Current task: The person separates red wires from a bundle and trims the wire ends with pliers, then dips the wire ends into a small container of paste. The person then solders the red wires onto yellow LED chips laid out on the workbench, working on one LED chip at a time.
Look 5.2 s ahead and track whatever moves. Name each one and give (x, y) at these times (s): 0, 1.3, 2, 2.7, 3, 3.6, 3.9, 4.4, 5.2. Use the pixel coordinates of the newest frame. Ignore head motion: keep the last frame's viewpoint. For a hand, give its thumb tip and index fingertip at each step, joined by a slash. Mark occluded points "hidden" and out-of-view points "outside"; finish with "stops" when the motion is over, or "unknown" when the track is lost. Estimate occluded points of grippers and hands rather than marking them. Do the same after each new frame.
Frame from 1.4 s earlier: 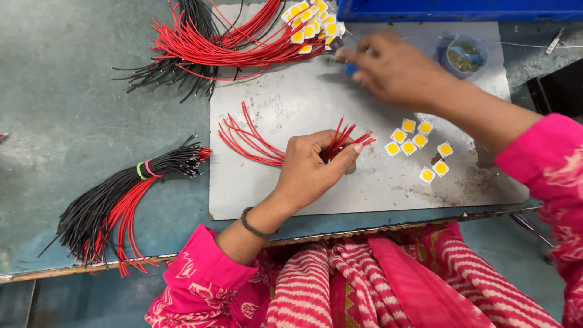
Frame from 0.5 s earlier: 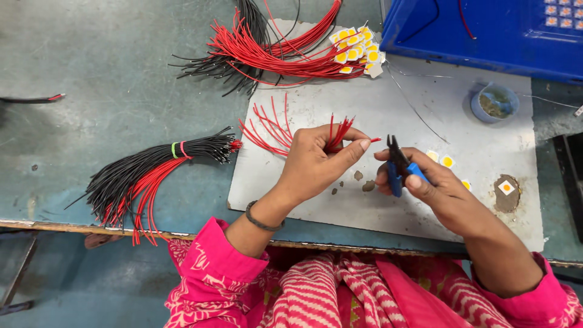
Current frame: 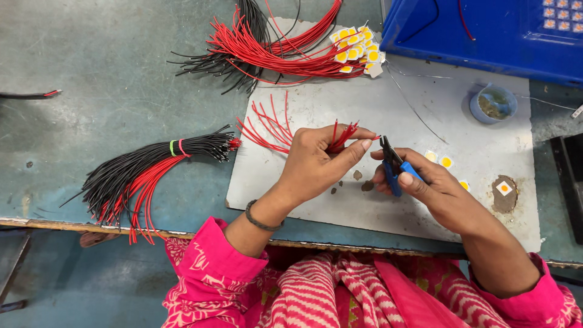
small bunch of red wires: (288, 145) (290, 149) (303, 162) stops
blue-handled cutting pliers: (395, 166) (411, 151) (413, 203) (435, 199) (445, 195) (417, 204) (409, 212) (409, 200) (412, 197)
left hand: (363, 146)/(369, 135) (358, 131)/(350, 132) (371, 178)/(365, 187) (383, 173)/(378, 181) (379, 172)/(371, 184) (380, 179)/(373, 181) (381, 179)/(379, 174) (380, 179)/(378, 174) (375, 179)/(376, 176)
right hand: (400, 177)/(376, 158) (418, 154)/(391, 145) (423, 212)/(394, 192) (416, 217)/(417, 181) (436, 214)/(429, 176) (425, 215)/(402, 192) (420, 224)/(396, 202) (416, 211)/(393, 189) (412, 212)/(394, 186)

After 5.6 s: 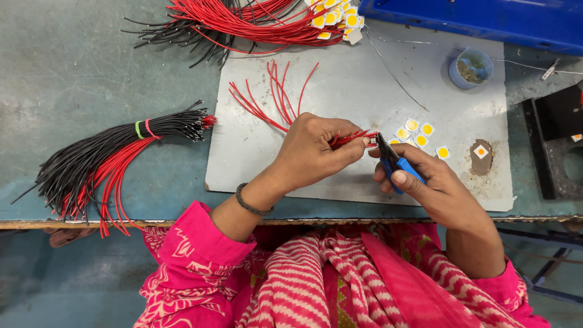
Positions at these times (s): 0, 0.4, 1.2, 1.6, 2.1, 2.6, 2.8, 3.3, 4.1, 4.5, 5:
small bunch of red wires: (288, 127) (284, 129) (247, 271) (236, 170) (234, 152) (245, 158) (253, 157) (257, 162) (264, 171) (281, 201) (284, 207)
blue-handled cutting pliers: (393, 161) (387, 171) (345, 287) (356, 290) (394, 287) (370, 245) (366, 223) (361, 227) (375, 224) (389, 239) (382, 243)
left hand: (358, 145)/(358, 142) (357, 151)/(357, 144) (315, 283)/(312, 284) (298, 156)/(294, 157) (267, 143)/(266, 139) (296, 140)/(287, 127) (303, 143)/(303, 141) (308, 159)/(310, 160) (331, 162)/(328, 158) (349, 206)/(344, 207) (356, 218)/(348, 218)
right hand: (393, 175)/(375, 155) (387, 179)/(368, 165) (345, 300)/(326, 284) (360, 303)/(333, 283) (407, 300)/(369, 277) (378, 255)/(354, 232) (376, 234)/(350, 215) (374, 235)/(343, 218) (390, 234)/(359, 215) (402, 252)/(373, 230) (386, 254)/(364, 232)

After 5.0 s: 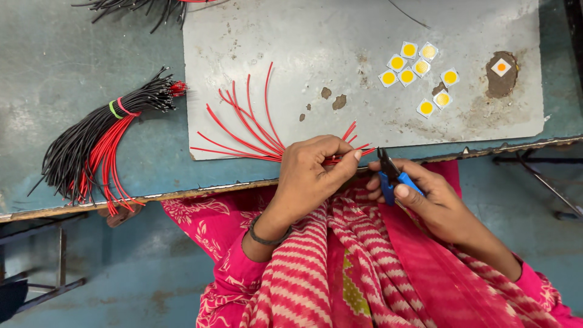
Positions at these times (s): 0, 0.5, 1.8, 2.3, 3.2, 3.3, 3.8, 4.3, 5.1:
small bunch of red wires: (281, 154) (280, 152) (277, 142) (276, 142) (284, 144) (284, 145) (276, 138) (284, 133) (284, 130)
blue-handled cutting pliers: (393, 178) (396, 175) (408, 147) (409, 148) (392, 146) (389, 152) (396, 133) (398, 130) (430, 122)
left hand: (357, 154)/(350, 155) (358, 146)/(353, 148) (340, 113)/(362, 123) (350, 121)/(356, 117) (357, 119)/(361, 121) (359, 119)/(362, 121) (365, 98)/(361, 99) (369, 93)/(362, 93) (358, 111)/(355, 107)
right hand: (397, 188)/(375, 169) (401, 187)/(381, 166) (414, 162)/(392, 138) (414, 164)/(393, 140) (383, 168)/(399, 92) (383, 171)/(400, 91) (390, 158)/(403, 79) (390, 161)/(412, 76) (450, 130)/(417, 99)

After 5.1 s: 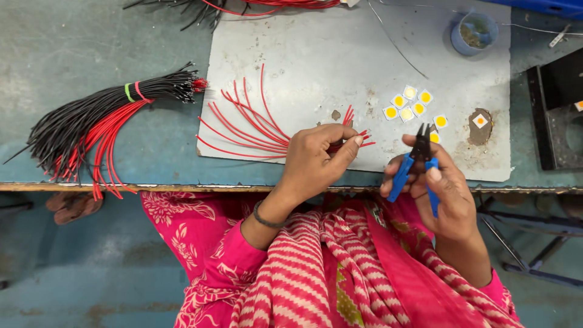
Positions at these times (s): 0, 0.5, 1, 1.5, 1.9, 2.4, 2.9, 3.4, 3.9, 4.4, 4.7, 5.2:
small bunch of red wires: (285, 146) (286, 146) (288, 145) (289, 144) (289, 144) (285, 147) (274, 146) stops
blue-handled cutting pliers: (418, 160) (401, 168) (396, 159) (398, 157) (397, 157) (390, 157) (373, 158) (371, 161) (373, 160) (386, 146) (377, 158) (376, 156)
left hand: (357, 139)/(354, 136) (358, 143)/(355, 143) (360, 139)/(358, 138) (363, 139)/(359, 140) (363, 140)/(359, 141) (357, 145)/(352, 142) (340, 147)/(337, 148) (338, 145)/(332, 149) (341, 145)/(334, 148) stops
right hand: (435, 170)/(407, 139) (412, 171)/(387, 160) (407, 164)/(387, 155) (407, 163)/(389, 158) (407, 164)/(389, 157) (394, 166)/(383, 157) (374, 166)/(362, 161) (379, 166)/(363, 172) (381, 166)/(363, 164) (380, 157)/(383, 135) (384, 162)/(370, 169) (384, 162)/(370, 161)

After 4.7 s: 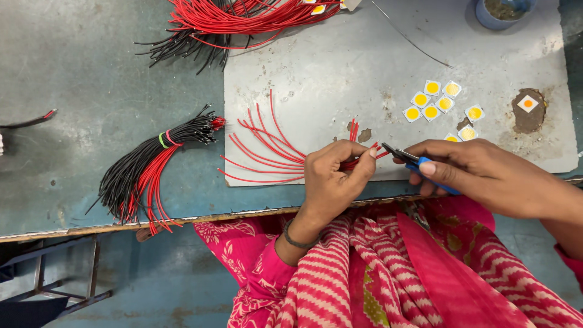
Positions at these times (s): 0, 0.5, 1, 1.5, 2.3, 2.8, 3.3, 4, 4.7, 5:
small bunch of red wires: (302, 163) (301, 163) (301, 162) (301, 163) (299, 163) (270, 159) (273, 163) (274, 163) (278, 160) (279, 160)
blue-handled cutting pliers: (413, 161) (411, 158) (411, 157) (411, 158) (407, 169) (412, 42) (380, 41) stops
left hand: (371, 151)/(365, 154) (372, 151)/(365, 154) (372, 150)/(365, 154) (372, 151)/(366, 154) (367, 154)/(361, 157) (329, 132)/(326, 133) (337, 141)/(334, 142) (340, 141)/(336, 143) (348, 138)/(342, 139) (349, 137)/(344, 140)
right hand: (422, 165)/(409, 171) (422, 163)/(408, 162) (422, 165)/(408, 158) (417, 166)/(405, 158) (416, 175)/(393, 156) (412, 62)/(394, 15) (469, 146)/(439, 121) (465, 214)/(432, 204) (436, 146)/(426, 130) (446, 132)/(436, 139)

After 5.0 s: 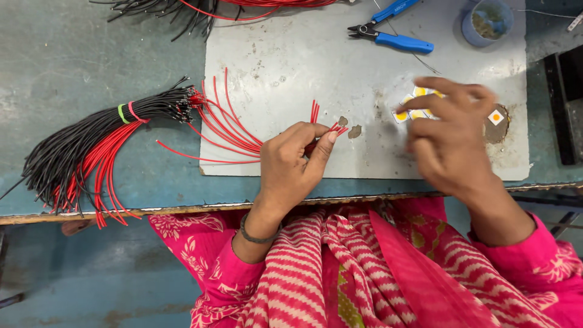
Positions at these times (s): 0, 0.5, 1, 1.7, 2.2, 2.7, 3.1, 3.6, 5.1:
small bunch of red wires: (258, 150) (258, 149) (258, 150) (258, 152) (256, 153) (252, 151) (250, 149) (239, 72) (320, 88)
left hand: (333, 134)/(327, 136) (334, 133)/(327, 134) (335, 133)/(328, 134) (332, 134)/(326, 134) (330, 135)/(321, 134) (312, 132)/(302, 106) (310, 118)/(304, 110) (312, 38)/(295, 54) (367, 79)/(371, 66)
right hand: (420, 138)/(410, 144) (435, 147)/(422, 161) (418, 187)/(417, 203) (421, 174)/(423, 193) (460, 226)/(468, 219) (435, 237)/(419, 225) (471, 239)/(458, 227) (429, 107)/(433, 100) (375, 68)/(389, 19)

